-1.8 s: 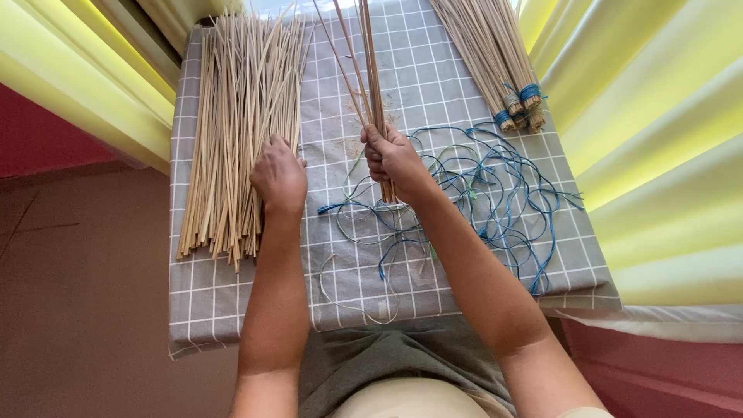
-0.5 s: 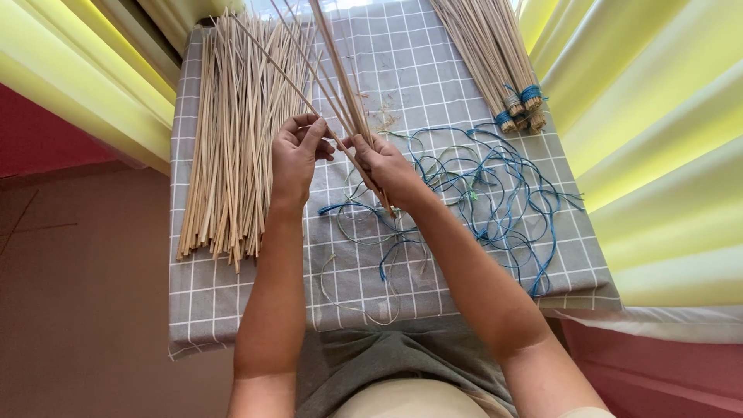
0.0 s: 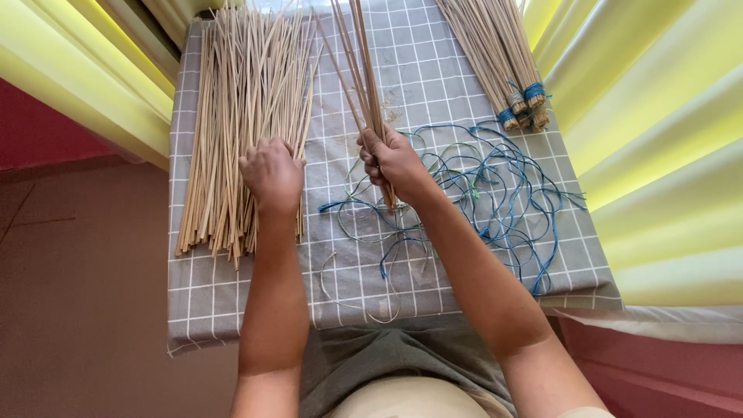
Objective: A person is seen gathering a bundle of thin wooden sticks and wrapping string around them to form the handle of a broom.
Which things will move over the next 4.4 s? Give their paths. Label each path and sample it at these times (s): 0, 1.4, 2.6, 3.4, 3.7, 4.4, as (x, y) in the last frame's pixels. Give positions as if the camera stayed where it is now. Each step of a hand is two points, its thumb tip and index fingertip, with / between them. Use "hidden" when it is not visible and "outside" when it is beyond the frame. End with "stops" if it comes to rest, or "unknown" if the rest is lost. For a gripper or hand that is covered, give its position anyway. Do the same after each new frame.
bundle of thin wooden sticks: (370, 99) (354, 98) (333, 103) (168, 161) (188, 134) (239, 88)
left hand: (301, 162)/(286, 158) (306, 139)/(299, 141) (331, 119)/(327, 117) (168, 136)/(197, 167) (271, 126)/(292, 164) (311, 111)/(329, 159)
right hand: (367, 127)/(362, 139) (361, 130)/(361, 152) (350, 142)/(348, 157) (415, 102)/(382, 107) (380, 119)/(350, 122) (354, 186)/(345, 170)

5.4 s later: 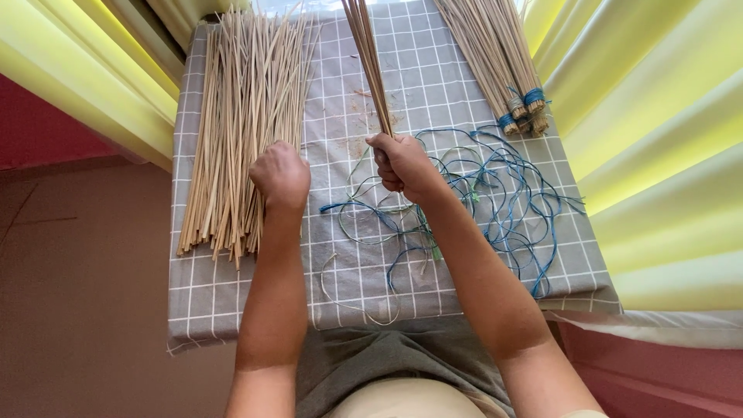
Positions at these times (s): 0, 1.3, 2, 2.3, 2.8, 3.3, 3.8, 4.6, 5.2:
bundle of thin wooden sticks: (376, 87) (369, 85) (377, 86) (396, 86) (329, 89) (374, 89) (381, 89) (389, 90) (394, 92)
thin wooden stick: hidden hidden hidden (279, 108) (304, 106) (353, 105) hidden hidden hidden
thin wooden stick: hidden hidden hidden hidden hidden hidden (306, 124) (368, 121) (377, 115)
left hand: (296, 164)/(282, 164) (273, 151)/(259, 148) (281, 123)/(282, 125) (272, 104)/(274, 106) (303, 106)/(302, 106) (302, 164)/(286, 160) (297, 152)/(290, 157) (363, 144)/(361, 141) (298, 162)/(281, 155)
right hand: (371, 140)/(380, 156) (364, 130)/(365, 152) (368, 131)/(364, 143) (379, 119)/(369, 128) (340, 154)/(336, 164) (362, 133)/(360, 146) (371, 126)/(364, 138) (366, 122)/(361, 128) (376, 120)/(369, 141)

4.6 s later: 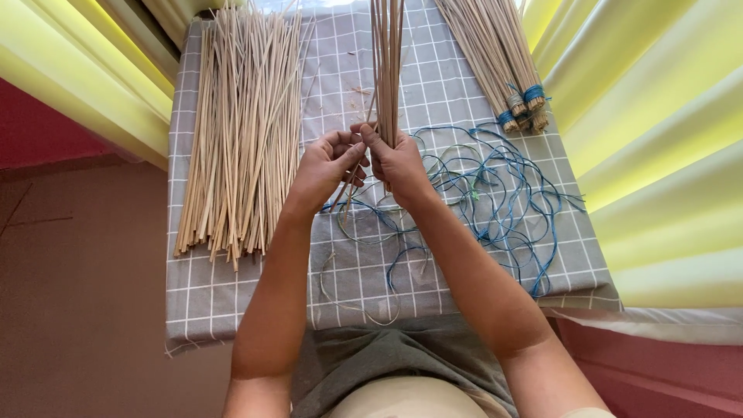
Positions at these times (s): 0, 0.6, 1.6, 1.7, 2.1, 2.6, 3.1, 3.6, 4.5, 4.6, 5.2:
bundle of thin wooden sticks: (388, 91) (393, 93) (347, 99) (357, 99) (375, 100) (348, 100) (368, 104) (370, 102) (356, 103) stops
thin wooden stick: hidden hidden hidden hidden (304, 135) (327, 112) (346, 109) hidden hidden hidden hidden
left hand: (362, 146)/(361, 142) (297, 163)/(280, 157) (317, 115)/(323, 127) (311, 137)/(297, 144) (305, 161)/(291, 168) (327, 122)/(331, 128) (275, 158)/(256, 149) (265, 147)/(265, 151) (291, 130)/(286, 133) (280, 146)/(266, 138) (276, 142)/(270, 148)
right hand: (365, 124)/(360, 129) (376, 121)/(368, 142) (350, 146)/(348, 160) (355, 141)/(353, 157) (367, 131)/(361, 148) (346, 142)/(347, 161) (360, 137)/(358, 156) (360, 133)/(356, 154) (352, 145)/(353, 160) (353, 140)/(350, 157) (356, 139)/(353, 156)

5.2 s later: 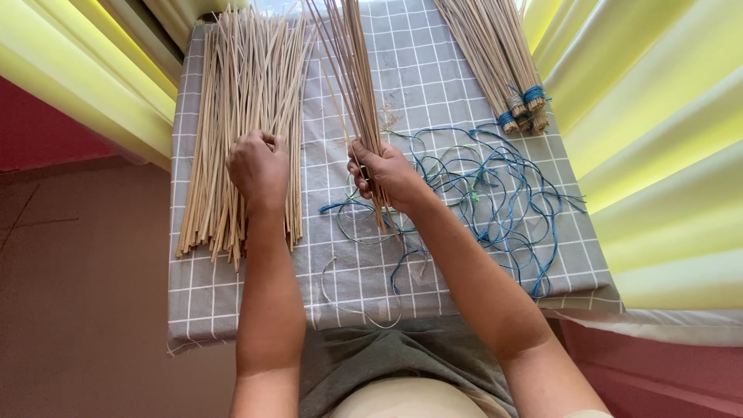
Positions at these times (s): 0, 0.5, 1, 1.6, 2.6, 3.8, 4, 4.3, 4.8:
bundle of thin wooden sticks: (362, 102) (357, 102) (355, 104) (373, 103) (377, 104) (365, 103) (367, 103) (371, 103) (360, 103)
left hand: (278, 142)/(271, 148) (315, 116)/(310, 118) (286, 152)/(271, 151) (281, 119)/(278, 120) (317, 140)/(313, 143) (276, 140)/(267, 140) (277, 132)/(270, 135) (282, 121)/(279, 116) (262, 103)/(273, 99)
right hand: (357, 139)/(354, 156) (355, 136)/(342, 149) (352, 143)/(349, 157) (364, 129)/(350, 137) (363, 132)/(355, 144) (357, 140)/(356, 155) (359, 139)/(356, 153) (361, 133)/(353, 147) (356, 137)/(342, 144)

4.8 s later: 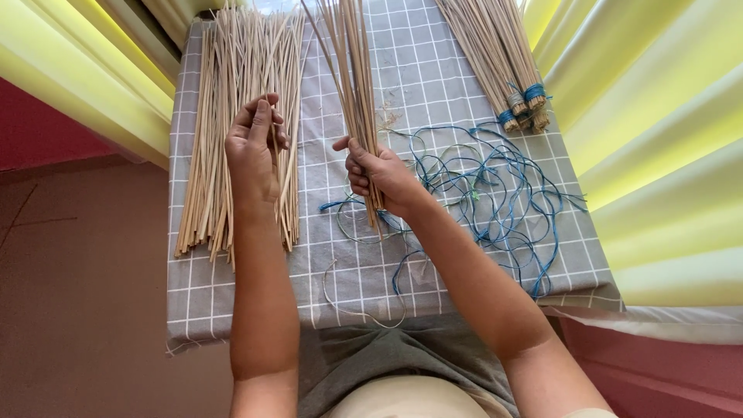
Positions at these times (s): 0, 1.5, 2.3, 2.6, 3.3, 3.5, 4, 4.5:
bundle of thin wooden sticks: (359, 102) (373, 103) (352, 104) (368, 105) (379, 102) (380, 103) (378, 104) (385, 105)
pair of thin wooden sticks: hidden hidden hidden hidden (304, 134) (306, 129) (339, 124) (351, 125)
left hand: (259, 103)/(270, 98) (304, 163)/(292, 163) (331, 125)/(330, 125) (322, 159)/(301, 161) (307, 161)/(294, 162) (306, 151)/(302, 154) (340, 140)/(334, 136) (350, 147)/(347, 145)
right hand: (354, 136)/(341, 143) (364, 134)/(355, 143) (349, 145)/(350, 161) (358, 135)/(352, 151) (372, 127)/(359, 139) (371, 125)/(360, 139) (368, 129)/(357, 139) (363, 134)/(361, 136)

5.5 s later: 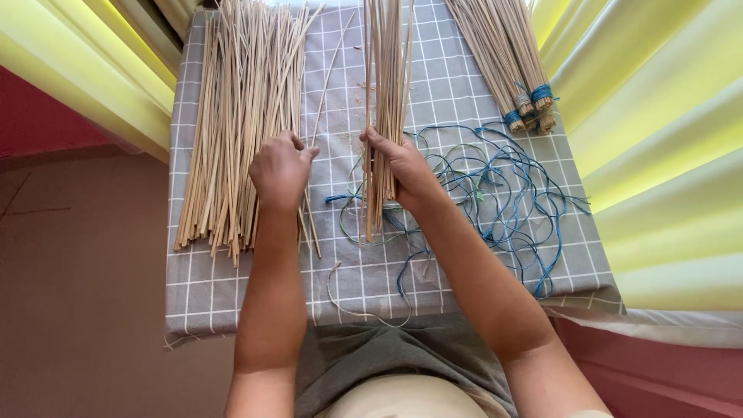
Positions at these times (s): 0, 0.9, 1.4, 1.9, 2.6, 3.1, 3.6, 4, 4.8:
bundle of thin wooden sticks: (388, 102) (362, 104) (366, 103) (371, 102) (389, 102) (377, 103) (358, 106) (384, 103) (385, 103)
left hand: (315, 154)/(298, 155) (326, 117)/(329, 117) (306, 154)/(277, 151) (288, 155)/(284, 159) (319, 125)/(320, 123) (325, 120)/(325, 114) (337, 122)/(332, 113) (290, 138)/(284, 141) (299, 149)/(291, 156)
right hand: (372, 130)/(364, 139) (359, 133)/(352, 152) (358, 139)/(358, 152) (360, 135)/(361, 153) (374, 127)/(368, 136) (362, 131)/(353, 137) (346, 147)/(356, 161) (365, 130)/(364, 146) (370, 129)/(363, 141)

